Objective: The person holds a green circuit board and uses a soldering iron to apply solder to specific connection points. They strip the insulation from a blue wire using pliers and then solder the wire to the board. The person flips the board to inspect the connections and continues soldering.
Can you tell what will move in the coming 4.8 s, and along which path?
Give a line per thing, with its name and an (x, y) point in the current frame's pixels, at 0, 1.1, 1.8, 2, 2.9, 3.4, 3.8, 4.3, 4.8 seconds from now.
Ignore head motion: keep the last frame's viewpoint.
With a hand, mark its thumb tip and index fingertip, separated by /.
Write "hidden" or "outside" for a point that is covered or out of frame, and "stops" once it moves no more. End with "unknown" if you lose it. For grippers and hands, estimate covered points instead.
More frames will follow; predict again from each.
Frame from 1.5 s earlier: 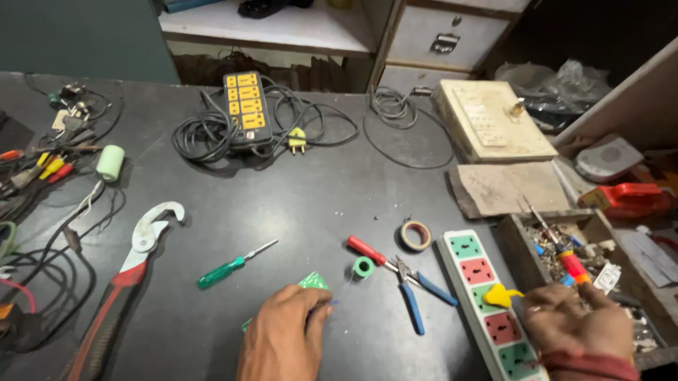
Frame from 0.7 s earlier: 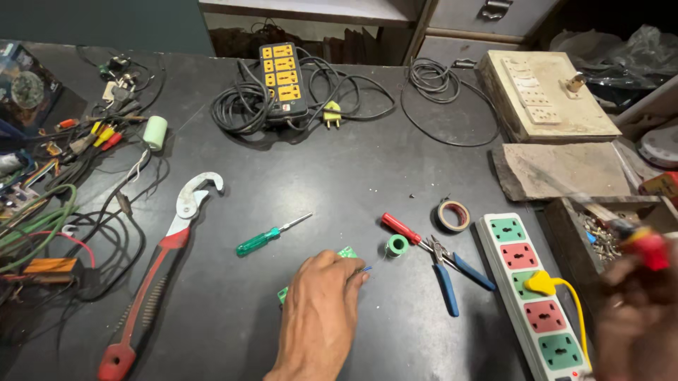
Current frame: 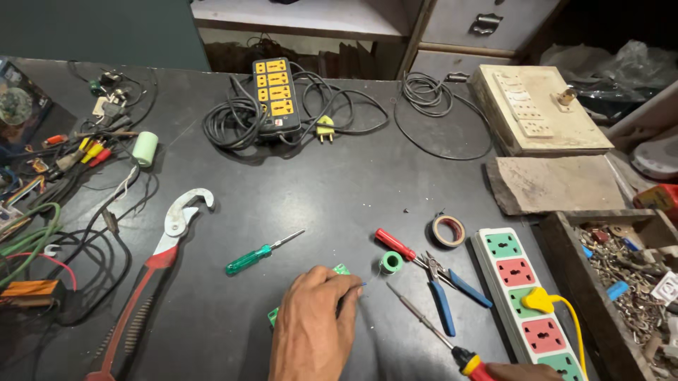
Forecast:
red and yellow soldering iron: (466, 360) (437, 354) stops
right hand: (485, 364)/(477, 345) (460, 378)/(450, 368) (452, 372)/(449, 364) (455, 377)/(445, 365) (451, 358)/(460, 374) (452, 373)/(449, 367) (455, 373)/(447, 362) (457, 376)/(441, 353) (457, 376)/(443, 358)

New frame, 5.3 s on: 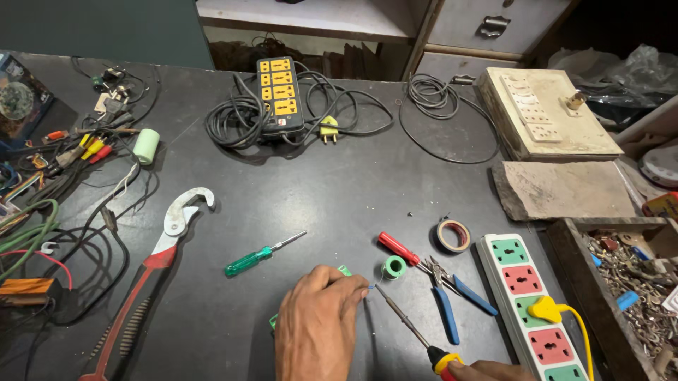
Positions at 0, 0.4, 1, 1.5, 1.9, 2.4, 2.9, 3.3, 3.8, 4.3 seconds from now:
red and yellow soldering iron: (440, 358) (438, 357) (441, 357) (445, 359) (469, 348) (486, 325) (468, 334) (466, 340) stops
short blue wire: (369, 286) (369, 285) (370, 287) (371, 285) (361, 277) (370, 268) (353, 275) (355, 291) (359, 305) (357, 299)
left hand: (363, 292)/(363, 277) (362, 292)/(363, 277) (364, 291)/(363, 277) (365, 291)/(363, 277) (359, 287)/(355, 262) (364, 272)/(362, 261) (352, 272)/(348, 266) (358, 287)/(348, 279) (357, 297)/(356, 282) (344, 305)/(357, 287)
right hand: (458, 378)/(456, 373) outside/(446, 362) outside/(447, 360) (467, 378)/(456, 357) (490, 364)/(486, 348) (502, 349)/(504, 337) (482, 352)/(490, 343) (483, 364)/(489, 347) (485, 362)/(494, 348) (488, 364)/(493, 347)

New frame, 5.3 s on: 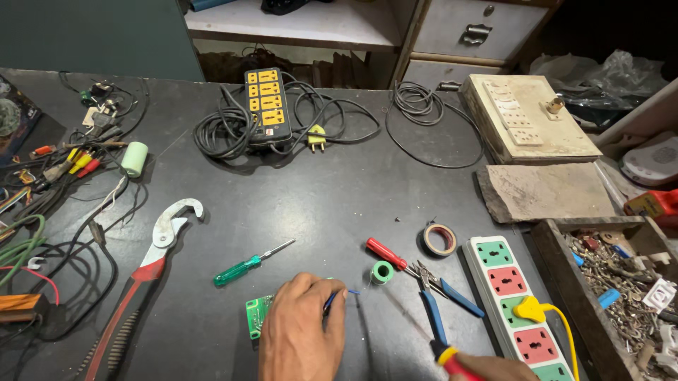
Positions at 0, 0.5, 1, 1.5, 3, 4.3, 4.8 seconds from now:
red and yellow soldering iron: (460, 322) (459, 310) (455, 316) (455, 316) (475, 356) (435, 353) (431, 353)
short blue wire: (341, 294) (392, 321) (416, 348) (414, 356) (337, 308) (351, 294) (352, 293)
left hand: (343, 294)/(340, 282) (391, 324)/(394, 312) (403, 354)/(406, 345) (405, 372)/(406, 355) (343, 314)/(344, 301) (351, 299)/(349, 289) (351, 299)/(349, 289)

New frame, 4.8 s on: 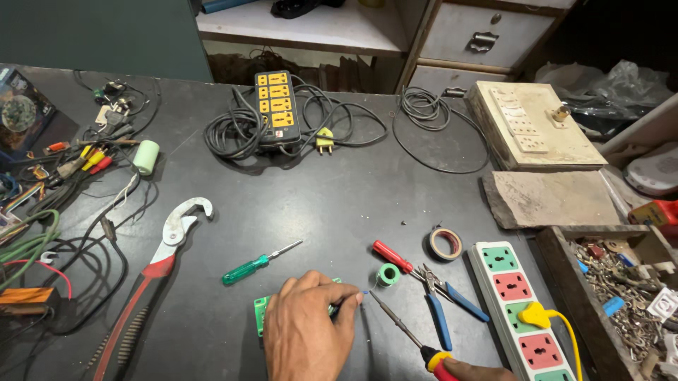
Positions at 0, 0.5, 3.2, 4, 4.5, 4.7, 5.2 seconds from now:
red and yellow soldering iron: (433, 357) (433, 357) hidden hidden (477, 335) (485, 290) (407, 269)
short blue wire: (358, 294) (359, 293) (360, 295) (362, 293) (336, 284) (331, 288) (321, 297)
green circuit board: (298, 307) (298, 307) (298, 307) (298, 307) (298, 307) (298, 307) (313, 322)
left hand: (357, 300)/(355, 290) (358, 297)/(355, 289) (358, 300)/(355, 292) (359, 300)/(357, 289) (332, 288)/(325, 279) (289, 294)/(282, 287) (306, 308)/(297, 307)

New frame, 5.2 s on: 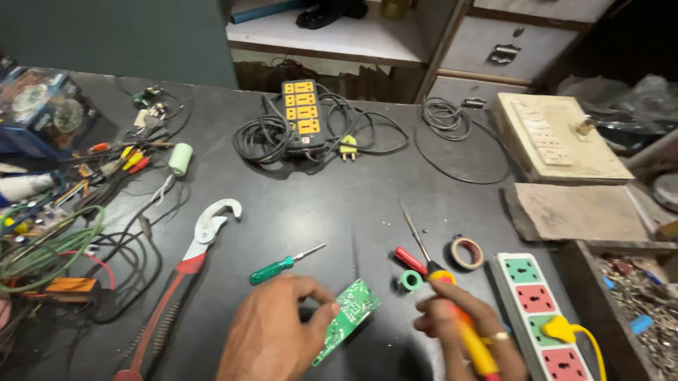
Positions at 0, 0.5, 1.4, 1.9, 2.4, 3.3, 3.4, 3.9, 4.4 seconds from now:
red and yellow soldering iron: (438, 273) (486, 324) (455, 339) (445, 343) (439, 341) (435, 340) (435, 340) (443, 336) (437, 340)
left hand: (337, 307)/(328, 305) (341, 303)/(333, 300) (343, 301)/(337, 295) stops
right hand: (440, 305)/(441, 280) (526, 332)/(515, 321) (492, 352)/(490, 339) (484, 352)/(485, 340) (473, 350)/(474, 340) stops

